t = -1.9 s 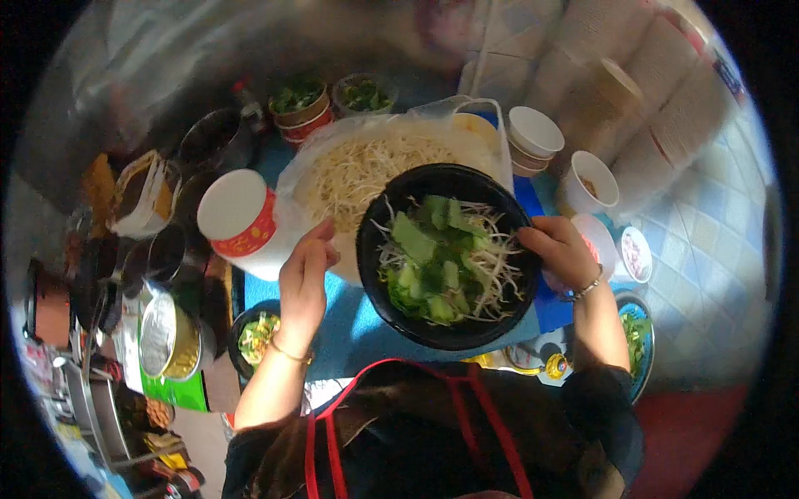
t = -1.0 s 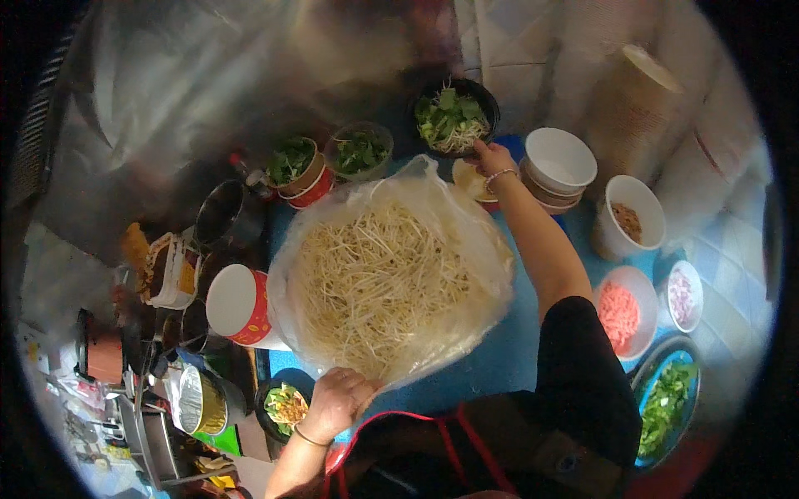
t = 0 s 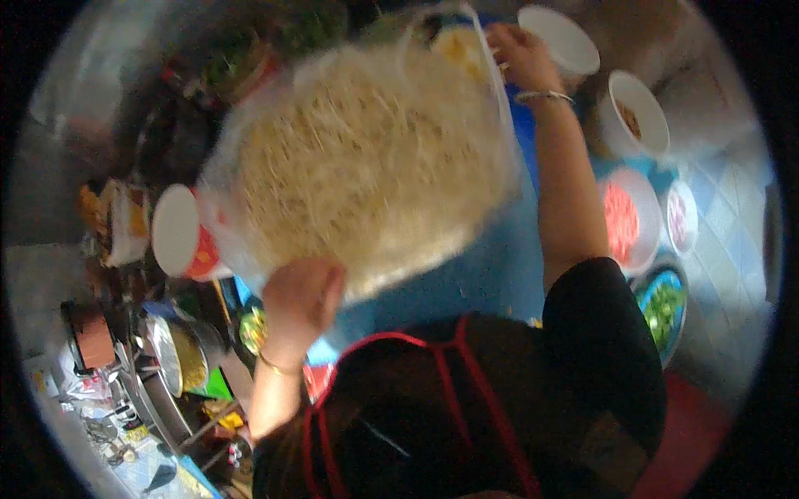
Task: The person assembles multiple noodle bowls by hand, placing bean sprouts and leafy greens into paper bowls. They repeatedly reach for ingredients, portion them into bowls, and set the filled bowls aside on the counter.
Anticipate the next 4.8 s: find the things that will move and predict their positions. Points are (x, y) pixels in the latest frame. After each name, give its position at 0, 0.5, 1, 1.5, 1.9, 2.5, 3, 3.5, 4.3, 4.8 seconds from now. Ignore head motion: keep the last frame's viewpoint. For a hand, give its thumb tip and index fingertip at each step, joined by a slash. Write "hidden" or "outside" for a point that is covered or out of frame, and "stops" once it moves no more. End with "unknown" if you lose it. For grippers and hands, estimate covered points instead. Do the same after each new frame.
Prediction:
red paper bowl: (462, 55) (462, 55) (462, 55) (462, 55) (462, 55) (462, 55) (462, 55) (462, 55) (463, 55) outside
left hand: (340, 278)/(333, 270) (407, 320)/(404, 310) (444, 263)/(442, 256) (477, 300)/(479, 296) (451, 302)/(452, 295) (425, 316)/(425, 311) (443, 321)/(446, 314) (464, 323)/(467, 313) (249, 363)/(247, 357) (251, 344)/(250, 338)
right hand: (492, 28)/(486, 40) (466, 286)/(473, 275) (554, 289)/(550, 283) (508, 294)/(515, 292) (494, 295)/(507, 288) (500, 279)/(499, 276) (642, 231)/(639, 226) (466, 261)/(461, 297) (472, 87)/(474, 78) (492, 23)/(489, 13)

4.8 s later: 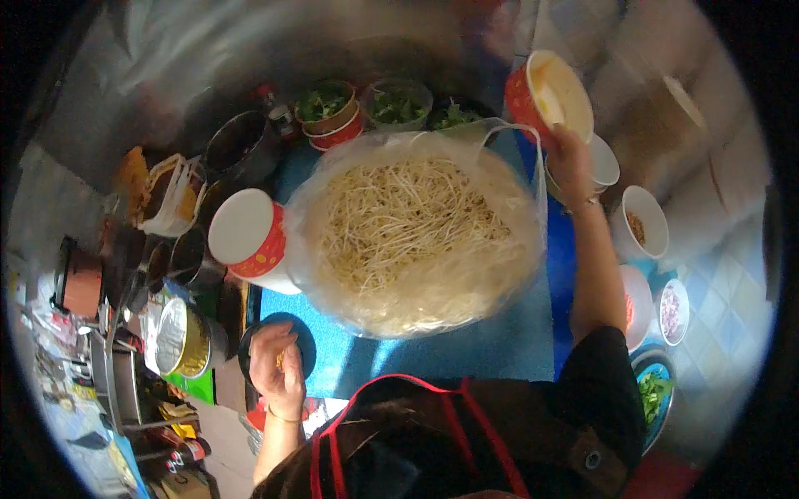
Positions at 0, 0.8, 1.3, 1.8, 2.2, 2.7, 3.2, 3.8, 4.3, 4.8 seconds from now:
red paper bowl: (549, 100) (282, 347) (278, 354) (325, 365) (321, 367) (304, 368) (318, 292) (411, 236) (380, 217) (371, 198)
handful of bean sprouts: hidden hidden hidden hidden hidden (385, 195) (409, 119) (414, 223) (384, 219) (373, 208)
left hand: (291, 345)/(291, 340) (241, 388)/(238, 357) (239, 387)/(240, 364) (293, 388)/(291, 368) (285, 389)/(283, 368) (261, 397)/(259, 367) (248, 289)/(277, 275) (366, 225)/(357, 206) (351, 235)/(342, 208) (335, 236)/(320, 192)
right hand: (550, 139)/(550, 131) (424, 136)/(416, 129) (388, 216)/(389, 185) (377, 243)/(369, 213) (370, 236)/(366, 212) (394, 214)/(402, 181) (421, 140)/(429, 101) (373, 227)/(353, 191) (368, 193)/(361, 171) (487, 184)/(480, 149)

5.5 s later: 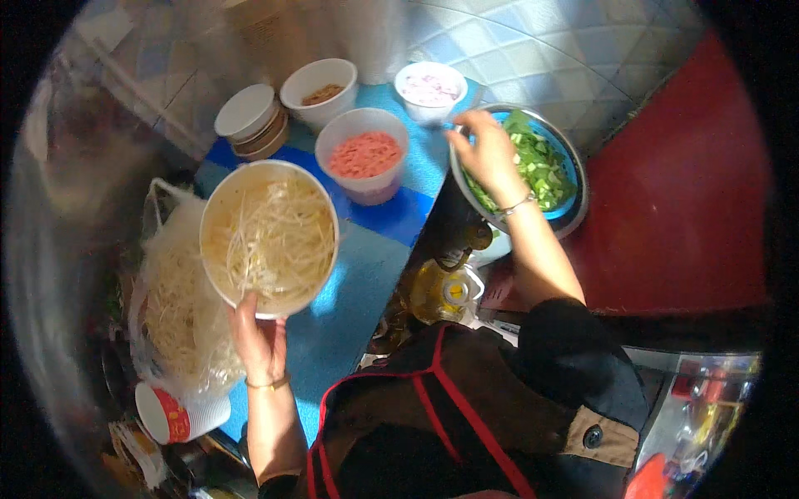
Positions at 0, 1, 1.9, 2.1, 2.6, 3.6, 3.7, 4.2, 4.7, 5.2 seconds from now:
red paper bowl: (270, 238) (452, 191) (430, 179) (409, 194) (238, 288) (115, 280) (106, 303) stops
gold foil bowl: outside outside outside outside outside outside (246, 497) outside (287, 462) (284, 454)
handful of bean sprouts: (277, 240) (455, 195) (393, 180) (367, 195) (210, 294) hidden hidden hidden hidden hidden
handful of leafy greens: hidden (538, 123) (433, 183) (412, 195) (242, 298) (111, 283) (103, 306) stops
left hand: (248, 296)/(244, 275) (432, 210)/(413, 191) (405, 211)/(390, 193) (383, 230)/(364, 209) (230, 338)/(219, 312) outside outside outside outside/(276, 487) (280, 497)/(274, 475)
right hand: (451, 135)/(458, 122) (542, 132)/(548, 121) (478, 77)/(476, 80) (455, 92)/(455, 90) (273, 203)/(284, 211) (120, 257)/(120, 247) (96, 260)/(99, 251) (206, 262)/(192, 246) (171, 259)/(157, 238) (149, 268)/(146, 255)

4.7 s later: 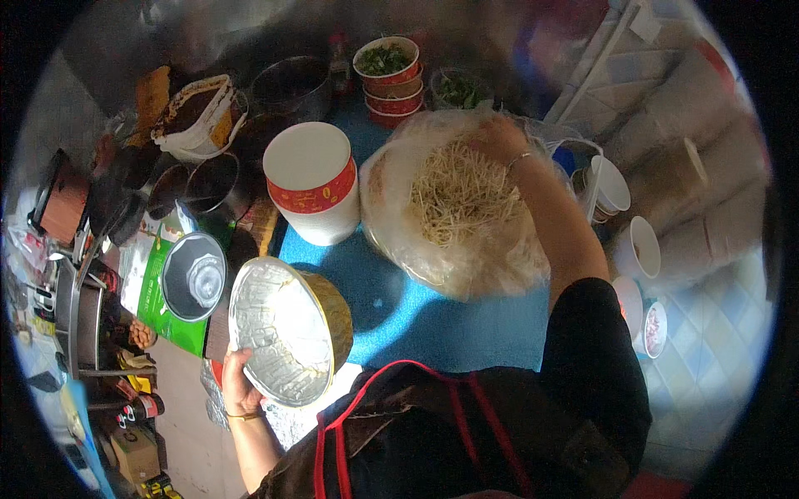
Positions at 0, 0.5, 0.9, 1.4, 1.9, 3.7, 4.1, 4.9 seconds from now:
gold foil bowl: (288, 331) (299, 325) (308, 330) (317, 312) (366, 217) (438, 151) (409, 132) (552, 238)
handful of bean sprouts: hidden hidden hidden (449, 161) (470, 174) (441, 169) (410, 116) (579, 241)
left hand: (247, 353)/(255, 330) (253, 346)/(271, 324) (262, 342)/(281, 326) (259, 321)/(280, 311) (279, 190)/(304, 180) (387, 158)/(394, 152) (359, 137)/(383, 142) (563, 248)/(558, 239)
right hand: (472, 147)/(482, 122) (454, 119)/(459, 110) (449, 150)/(455, 134) (470, 179)/(460, 145) (490, 187)/(478, 156) (507, 96)/(504, 87) (544, 185)/(549, 161) (580, 416)/(596, 414)

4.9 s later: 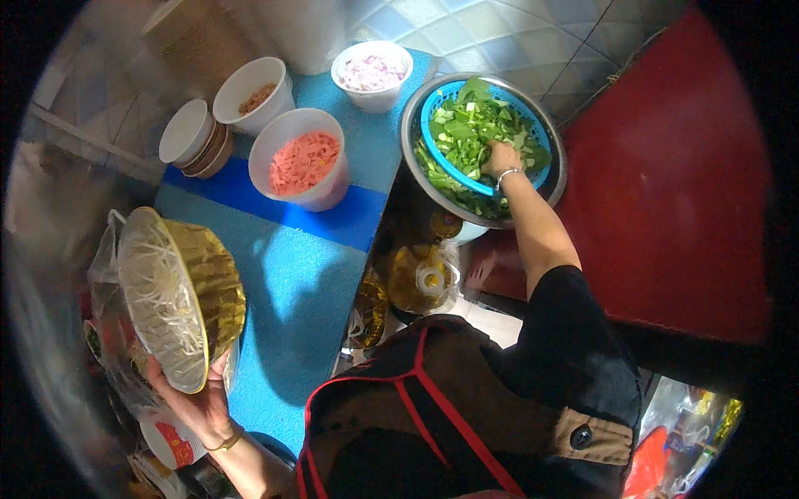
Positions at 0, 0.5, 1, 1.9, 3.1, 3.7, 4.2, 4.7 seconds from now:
gold foil bowl: (178, 299) (284, 280) (388, 245) (429, 179) (143, 175) (136, 211) hidden hidden
handful of bean sprouts: (162, 297) (288, 280) (389, 249) (430, 190) hidden hidden hidden hidden
handful of leafy greens: hidden hidden (495, 133) (460, 139) (146, 166) (143, 207) hidden hidden
left hand: (153, 357)/(163, 324) (227, 326)/(252, 302) (337, 268)/(338, 252) (396, 188)/(383, 185) (129, 326)/(99, 328) (170, 475)/(163, 475) outside outside
right hand: (482, 170)/(489, 143) (488, 146)/(505, 123) (487, 145)/(501, 119) (479, 146)/(473, 114) (154, 120)/(173, 125) (158, 193)/(166, 197) (132, 118)/(136, 120) (162, 311)/(154, 294)

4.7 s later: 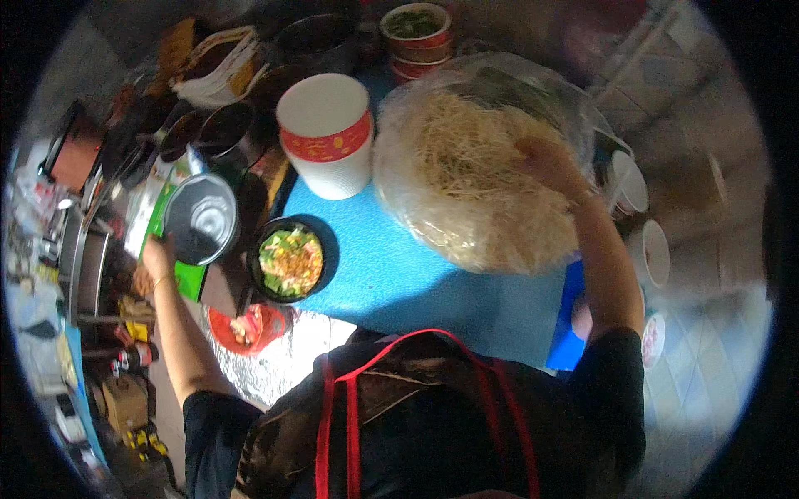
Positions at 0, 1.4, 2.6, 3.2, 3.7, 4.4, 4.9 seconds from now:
plastic bag of bean sprouts: (484, 165) (505, 190) (513, 195) stops
dark gray plastic bowl: (200, 220) (427, 293) (359, 280) (361, 71) (485, 83) (480, 121) (498, 132)
handful of bean sprouts: hidden hidden hidden (540, 130) (567, 136) (598, 108) (507, 114)
left hand: (169, 231)/(160, 239) (392, 271)/(377, 275) (300, 282)/(319, 268) (244, 82)/(281, 67) (450, 88)/(435, 78) (465, 91)/(423, 79) (474, 114)/(463, 106)
right hand: (513, 162)/(520, 147) (528, 286)/(525, 279) (447, 213)/(448, 173) (539, 167)/(549, 139) (569, 162)/(587, 146) (576, 131)/(585, 115) (485, 138)/(484, 117)

